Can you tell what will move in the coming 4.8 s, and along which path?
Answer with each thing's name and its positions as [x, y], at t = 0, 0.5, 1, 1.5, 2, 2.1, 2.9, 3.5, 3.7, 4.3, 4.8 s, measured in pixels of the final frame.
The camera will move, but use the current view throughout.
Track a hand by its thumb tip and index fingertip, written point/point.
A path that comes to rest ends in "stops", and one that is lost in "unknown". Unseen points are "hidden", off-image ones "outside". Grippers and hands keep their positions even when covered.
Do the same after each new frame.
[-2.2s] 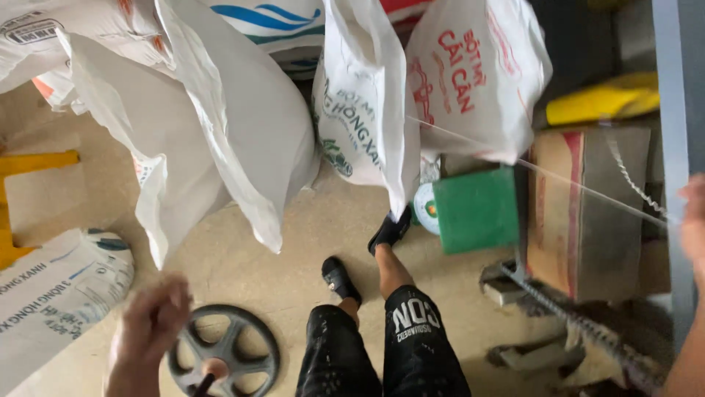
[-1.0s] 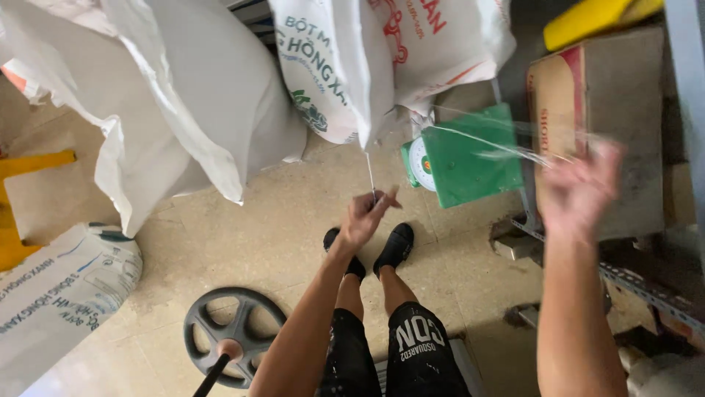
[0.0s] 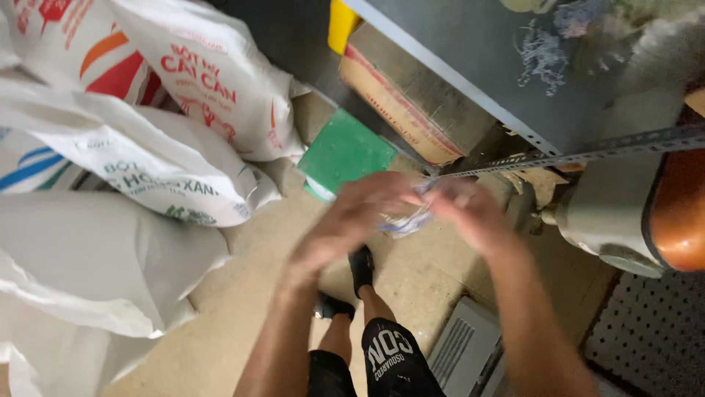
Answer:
white flour sack with red Cái Cân print: [215, 77] [215, 77] [215, 77] [215, 77] [230, 56] [228, 54] [202, 39] stops
white stitching thread: [408, 212] [602, 3] hidden hidden hidden hidden hidden hidden hidden hidden hidden
white stitching thread: hidden hidden hidden hidden outside outside [178, 10] [169, 7] stops
left hand: [383, 216]/[418, 192] [337, 180]/[352, 181] [302, 139]/[316, 141] [159, 98]/[182, 95] [113, 31]/[135, 29] [113, 15]/[124, 11] [146, 9]/[161, 7] [147, 9]/[156, 2] [149, 7]/[153, 1] [145, 4]/[152, 0] [142, 8]/[150, 4]
right hand: [438, 194]/[435, 198] [611, 2]/[615, 8] [505, 62]/[520, 62] [214, 25]/[212, 19] outside outside outside outside outside outside outside

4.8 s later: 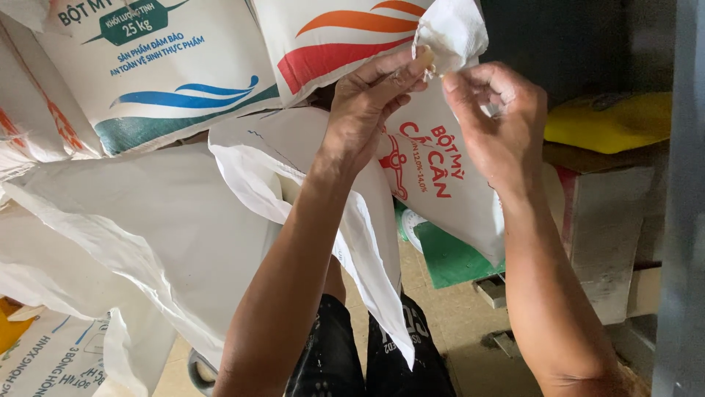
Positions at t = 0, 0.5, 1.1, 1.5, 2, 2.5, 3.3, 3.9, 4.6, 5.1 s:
white stitching thread: [431, 74] [430, 72] [428, 68] [428, 64] [429, 61] [427, 59] [427, 59] [429, 56] [431, 56] [419, 38]
left hand: [411, 72]/[418, 59] [413, 72]/[417, 51] [411, 70]/[420, 50] [405, 65]/[417, 47] [416, 70]/[428, 52] [414, 70]/[425, 56] [415, 68]/[429, 58] [410, 67]/[427, 54] [404, 61]/[422, 54] [381, 45]/[398, 38]
right hand: [448, 80]/[450, 84] [443, 84]/[446, 76] [431, 77]/[435, 67] [438, 70]/[440, 63] [443, 70]/[444, 65] [441, 70]/[444, 64] [442, 67]/[442, 64] [449, 63]/[443, 50] [447, 60]/[446, 54] [484, 53]/[486, 50]

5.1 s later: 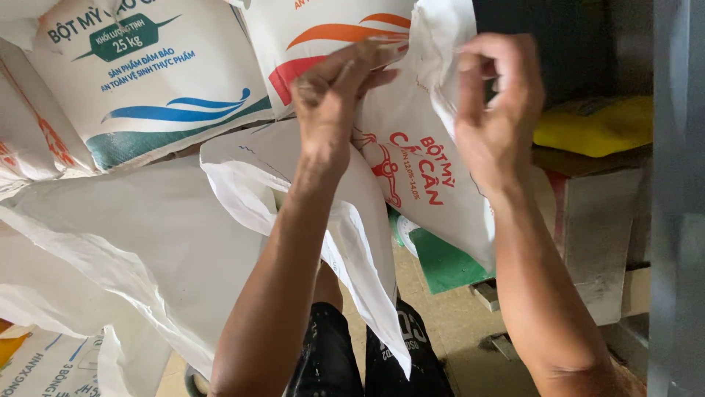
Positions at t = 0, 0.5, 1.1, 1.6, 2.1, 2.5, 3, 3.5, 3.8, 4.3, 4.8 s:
white flour sack with red Cái Cân print: [432, 165] [434, 157] [434, 169] [433, 159] [441, 158] [435, 154] [433, 163] [436, 176] [427, 152] [437, 161] [443, 170]
white stitching thread: [405, 46] [509, 38] [434, 75] [428, 53] [403, 21] [407, 30] [583, 141] [497, 109] [473, 77] [492, 33] [541, 40]
left hand: [368, 55]/[385, 48] [299, 37]/[325, 9] outside outside [381, 77]/[389, 73] [385, 89]/[390, 84] [316, 134]/[294, 166] [473, 96]/[426, 101] [437, 7]/[412, 21] [388, 152]/[357, 154] [198, 221]/[210, 229]
right hand: [468, 60]/[470, 57] [577, 59]/[581, 48] [413, 116]/[410, 113] [445, 61]/[434, 40] [421, 20]/outside outside [701, 118]/[688, 109] [511, 110]/[528, 80] [469, 83]/[469, 81] outside/[518, 3] unknown

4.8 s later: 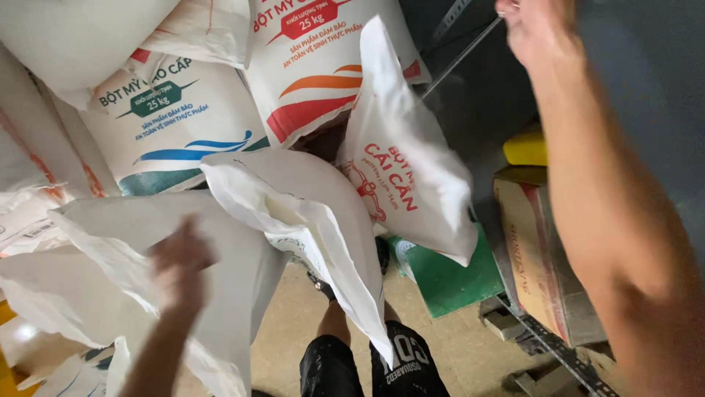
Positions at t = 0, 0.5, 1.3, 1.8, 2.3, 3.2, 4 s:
white flour sack with red Cái Cân print: [399, 165] [397, 157] [386, 159] [383, 181] [387, 188] stops
white stitching thread: [463, 57] [507, 94] [488, 189] [555, 286] [482, 340] [493, 271] outside
left hand: [197, 227]/[209, 236] [291, 211]/[279, 187] [373, 188]/[373, 200] [299, 188]/[287, 205] [124, 293]/[116, 328] [415, 246]/[401, 260] outside

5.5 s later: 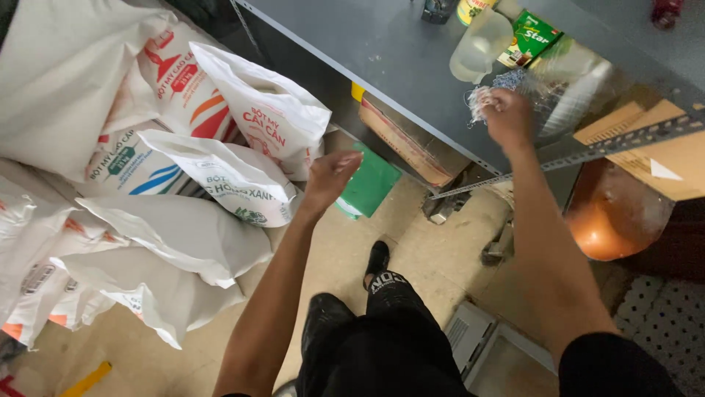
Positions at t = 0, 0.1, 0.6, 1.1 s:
white flour sack with red Cái Cân print: [268, 116] [268, 116] [268, 116] [304, 116]
white stitching thread: [480, 104] [487, 100] [502, 115] [524, 116]
left hand: [361, 161]/[360, 153] [350, 161]/[351, 156] [324, 137]/[326, 137] [318, 131]/[316, 120]
right hand: [482, 105]/[481, 98] [494, 103]/[495, 91] [513, 99]/[520, 98] [432, 102]/[434, 92]

